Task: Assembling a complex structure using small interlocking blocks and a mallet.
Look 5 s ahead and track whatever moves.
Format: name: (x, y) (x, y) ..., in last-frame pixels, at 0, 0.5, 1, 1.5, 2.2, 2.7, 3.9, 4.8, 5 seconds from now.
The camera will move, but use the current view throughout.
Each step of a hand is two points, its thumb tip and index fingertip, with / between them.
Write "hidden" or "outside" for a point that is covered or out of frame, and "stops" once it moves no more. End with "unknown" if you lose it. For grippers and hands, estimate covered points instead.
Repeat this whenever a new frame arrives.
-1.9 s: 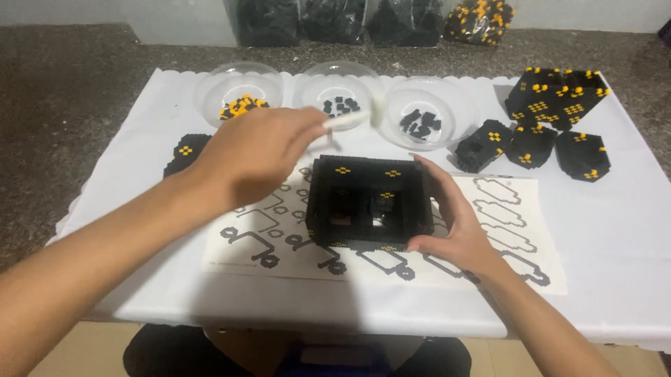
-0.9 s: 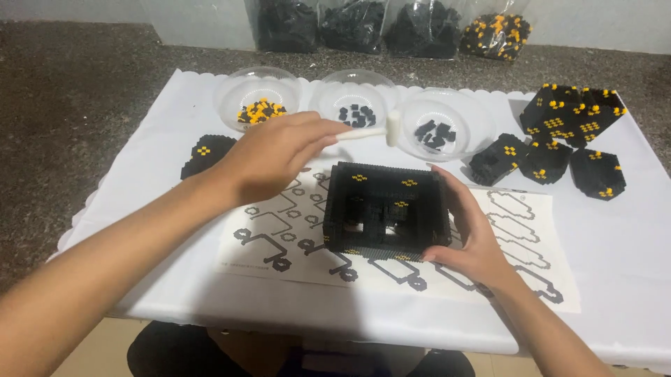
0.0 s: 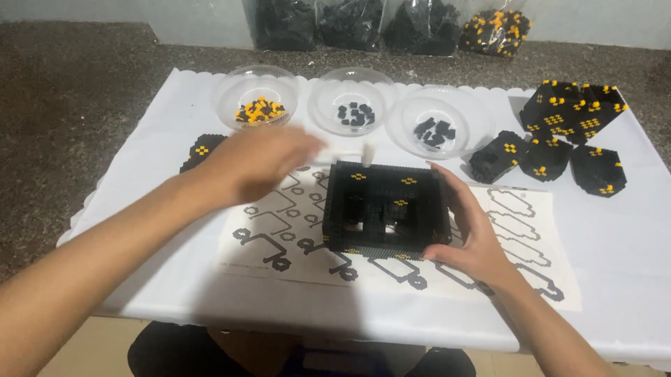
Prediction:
black and yellow block structure: (386, 209) (386, 209) (386, 209) (386, 209) (386, 209) (386, 209) (464, 187) (450, 181) (432, 165)
small white mallet: (335, 154) (327, 153) (311, 132) (302, 166) (291, 205) (293, 201) (324, 118) (355, 143) (343, 123)
left hand: (306, 149)/(320, 151) (303, 147)/(317, 152) (280, 132)/(299, 137) (275, 166)/(294, 171) (252, 212)/(277, 203) (249, 214)/(275, 202) (333, 145)/(337, 151) (403, 218)/(386, 149) (395, 193)/(386, 130)
right hand: (415, 260)/(437, 167) (414, 259)/(437, 169) (414, 258)/(436, 168) (413, 259)/(437, 167) (416, 256)/(437, 166) (415, 254)/(437, 167) (464, 115)/(422, 117) (396, 149)/(367, 160) (441, 136)/(398, 138)

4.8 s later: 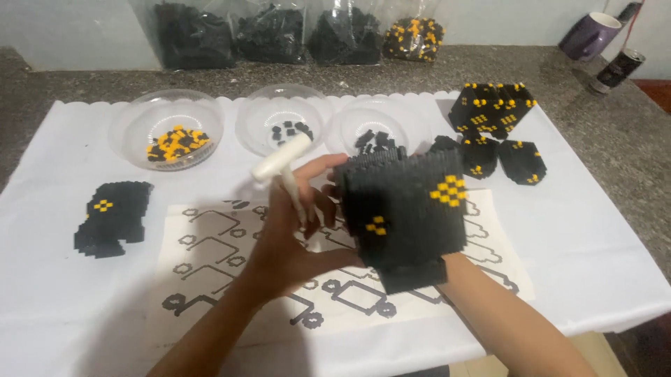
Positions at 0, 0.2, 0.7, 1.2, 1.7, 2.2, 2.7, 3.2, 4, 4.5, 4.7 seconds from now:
black and yellow block structure: (404, 215) (382, 198) (362, 175) (366, 171) (364, 172) (365, 172) (365, 173) (366, 175) stops
small white mallet: (291, 185) (273, 165) (255, 148) (246, 148) (248, 150) (248, 149) (248, 151) (251, 153) stops
left hand: (361, 261)/(328, 189) (347, 235)/(325, 166) (314, 199)/(281, 180) (292, 188)/(274, 183) (288, 191)/(273, 188) (291, 197)/(270, 191) (291, 201)/(268, 194) (293, 205)/(269, 195) (299, 208)/(271, 193) (300, 205)/(276, 190) (294, 206)/(272, 192)
right hand: (340, 186)/(309, 201) (385, 164)/(339, 169) (436, 145)/(385, 138) (444, 179)/(380, 160) (385, 211)/(377, 170) (385, 212)/(381, 169) (382, 214)/(382, 168) (381, 219)/(389, 160) (381, 223)/(395, 158) (385, 218)/(392, 160) (385, 211)/(390, 158)

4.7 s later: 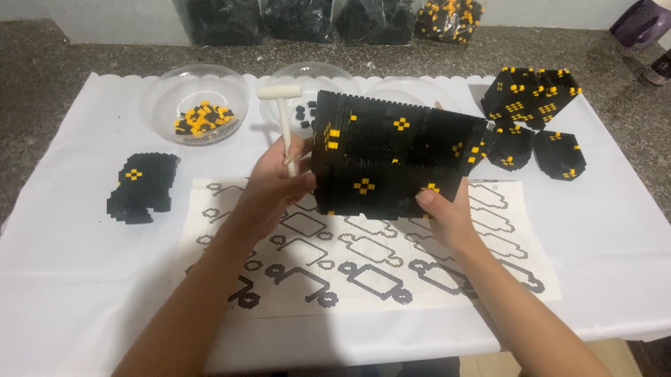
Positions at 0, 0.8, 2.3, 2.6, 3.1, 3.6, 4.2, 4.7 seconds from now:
black and yellow block structure: (395, 157) (392, 155) (383, 152) (380, 141) (371, 143) (377, 142) (382, 141) (373, 148)
small white mallet: (285, 123) (285, 123) (285, 121) (275, 118) (259, 118) (257, 116) (269, 118) (258, 111)
left hand: (322, 180)/(300, 166) (322, 173)/(304, 160) (326, 166)/(305, 159) (338, 177)/(318, 132) (336, 183)/(307, 120) (334, 183)/(311, 127) (313, 174)/(293, 153) (304, 161)/(291, 145)
right hand: (412, 192)/(421, 139) (414, 183)/(416, 144) (420, 159)/(405, 140) (438, 139)/(409, 138) (423, 149)/(393, 146) (426, 155)/(400, 148) (411, 178)/(409, 149) (380, 214)/(398, 153)

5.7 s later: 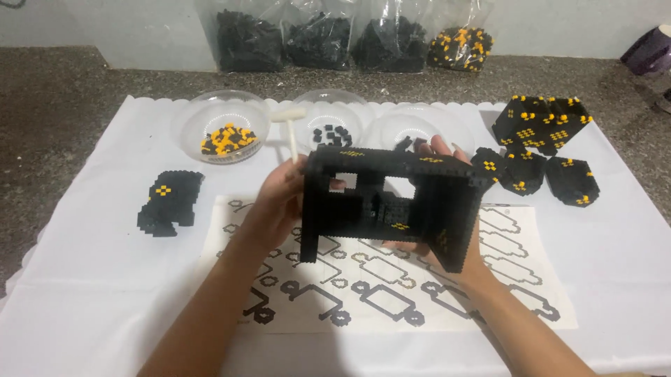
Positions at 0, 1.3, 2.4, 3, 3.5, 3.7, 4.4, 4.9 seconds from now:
black and yellow block structure: (390, 203) (405, 157) (384, 176) (387, 185) (395, 184) stops
small white mallet: (291, 137) (307, 149) (289, 145) (301, 143) (287, 135) (288, 136) (293, 139) (295, 139)
left hand: (317, 168)/(318, 169) (332, 177)/(335, 179) (330, 207)/(336, 153) (339, 196)/(338, 173) (329, 188)/(308, 175) (333, 182)/(314, 167) (331, 182)/(312, 170) (328, 188)/(314, 177)
right hand: (381, 249)/(455, 149) (411, 209)/(413, 168) (433, 186)/(399, 163) (436, 202)/(408, 172) (408, 233)/(416, 179) (410, 227)/(418, 176) (414, 223)/(418, 172) (415, 219)/(417, 169)

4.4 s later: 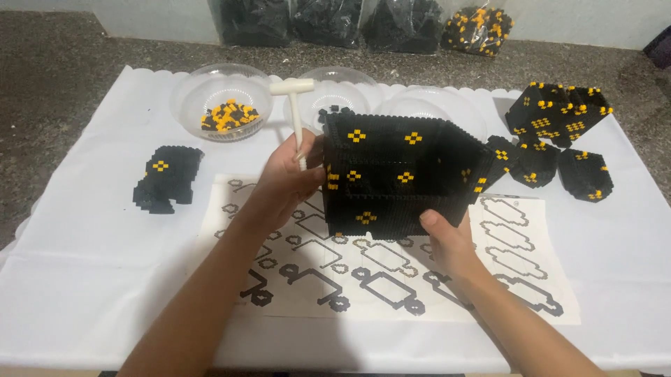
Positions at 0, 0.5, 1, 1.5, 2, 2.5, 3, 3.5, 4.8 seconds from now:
black and yellow block structure: (403, 176) (403, 176) (403, 176) (375, 179) (339, 213) (356, 223) (356, 216) (438, 148) (390, 171)
small white mallet: (296, 116) (298, 117) (300, 117) (280, 107) (331, 118) (398, 130) (381, 171) (286, 162) (322, 179)
left hand: (335, 165)/(315, 151) (331, 171)/(317, 159) (331, 170)/(318, 160) (306, 150)/(299, 147) (318, 137)/(304, 155) (365, 155)/(352, 155) (353, 180)/(335, 185) (282, 164)/(282, 160) (376, 185)/(356, 132)
right hand: (419, 212)/(426, 159) (421, 208)/(426, 156) (421, 209)/(426, 160) (387, 232)/(400, 169) (357, 268)/(374, 181) (351, 273)/(375, 178) (358, 272)/(377, 182) (474, 158)/(457, 134) (448, 182)/(440, 144)

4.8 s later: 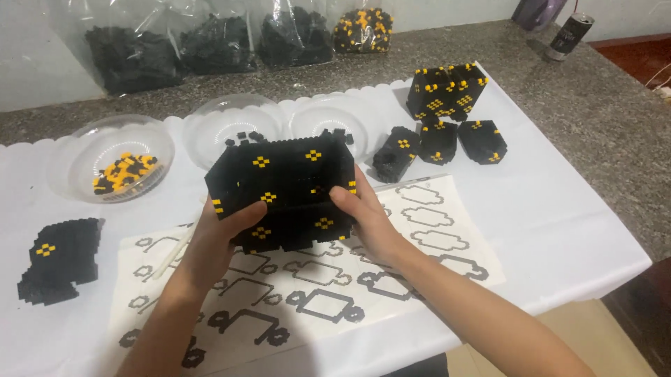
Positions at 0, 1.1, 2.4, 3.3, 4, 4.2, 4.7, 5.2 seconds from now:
black and yellow block structure: (285, 193) (304, 192) (265, 204) (284, 219) (286, 235) (288, 235) (286, 237) (288, 226)
left hand: (273, 211)/(247, 162) (278, 247)/(234, 156) (190, 175)/(218, 168) (223, 214)/(251, 180) (185, 249)/(232, 158) (188, 249)/(233, 158) (191, 252)/(235, 165) (200, 227)/(246, 168)
right hand: (333, 192)/(329, 153) (357, 174)/(336, 159) (321, 232)/(316, 165) (327, 201)/(310, 176) (349, 215)/(320, 182) (350, 217)/(323, 180) (359, 212)/(319, 184) (333, 201)/(315, 178)

